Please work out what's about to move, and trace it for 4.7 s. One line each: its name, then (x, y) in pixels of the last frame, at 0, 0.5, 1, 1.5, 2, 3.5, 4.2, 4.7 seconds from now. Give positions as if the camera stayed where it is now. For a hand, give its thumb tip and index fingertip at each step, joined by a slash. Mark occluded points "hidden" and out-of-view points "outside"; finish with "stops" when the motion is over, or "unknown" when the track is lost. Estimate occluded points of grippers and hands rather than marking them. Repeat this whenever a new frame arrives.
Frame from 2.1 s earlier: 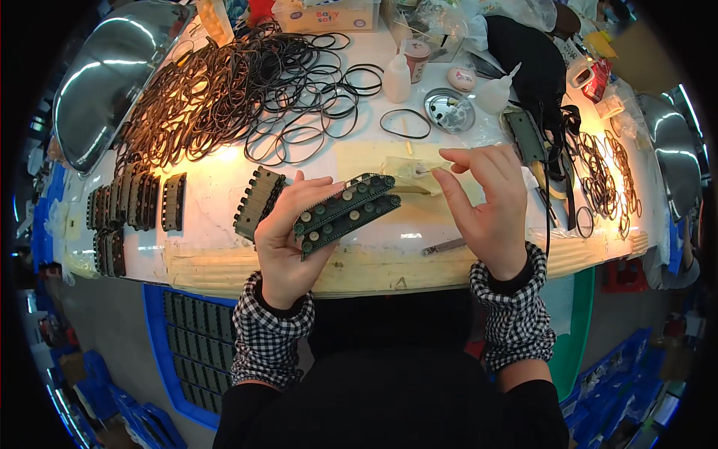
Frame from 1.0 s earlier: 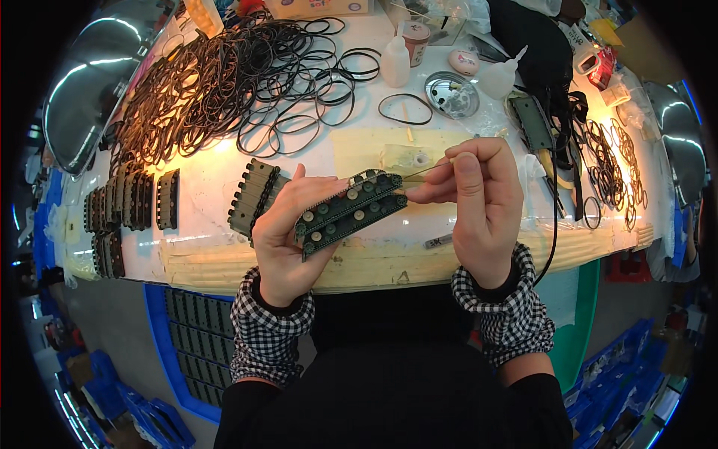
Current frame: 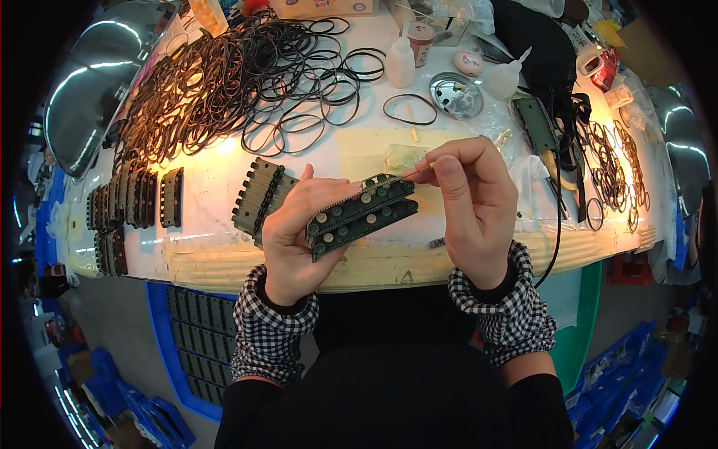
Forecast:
thin metal applicator needle: (412, 173) (416, 171) (444, 158) (418, 173) (431, 159) hidden (432, 157) (403, 193)
left hand: (351, 233)/(355, 191) (351, 233)/(355, 191) (350, 228)/(352, 195) (352, 232)/(353, 194) (352, 231)/(352, 195) (359, 238)/(354, 197) (356, 233)/(344, 198) (358, 234)/(342, 202)
right hand: (438, 161)/(430, 161) (446, 158)/(439, 160) (463, 157)/(470, 159) (456, 165)/(443, 161) (447, 159)/(446, 149) (421, 186)/(410, 191) (446, 154)/(450, 147) (426, 181)/(430, 178)

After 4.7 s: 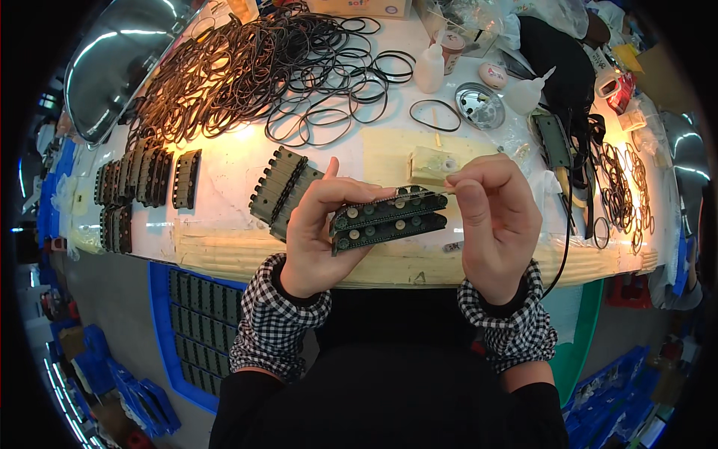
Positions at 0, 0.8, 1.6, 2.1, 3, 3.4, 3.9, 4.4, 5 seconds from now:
thin metal applicator needle: (430, 193) (465, 158) (458, 180) (396, 200) (452, 165) (454, 164) (392, 220) (383, 219) (474, 164)
right hand: (452, 183)/(456, 181) (487, 151)/(496, 157) (477, 174)/(489, 176) (415, 188)/(426, 189) (464, 167)/(472, 164) (466, 167)/(475, 163) (410, 208)/(421, 207) (404, 204)/(413, 205) (500, 161)/(504, 165)

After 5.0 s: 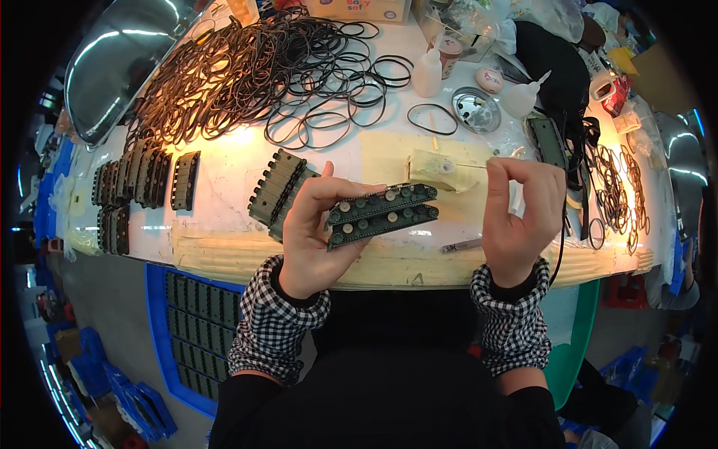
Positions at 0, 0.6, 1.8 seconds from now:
thin metal applicator needle: (470, 166) (406, 210) (437, 203)
right hand: (496, 163)/(499, 167) (423, 198)/(432, 199) (453, 188)/(458, 188)

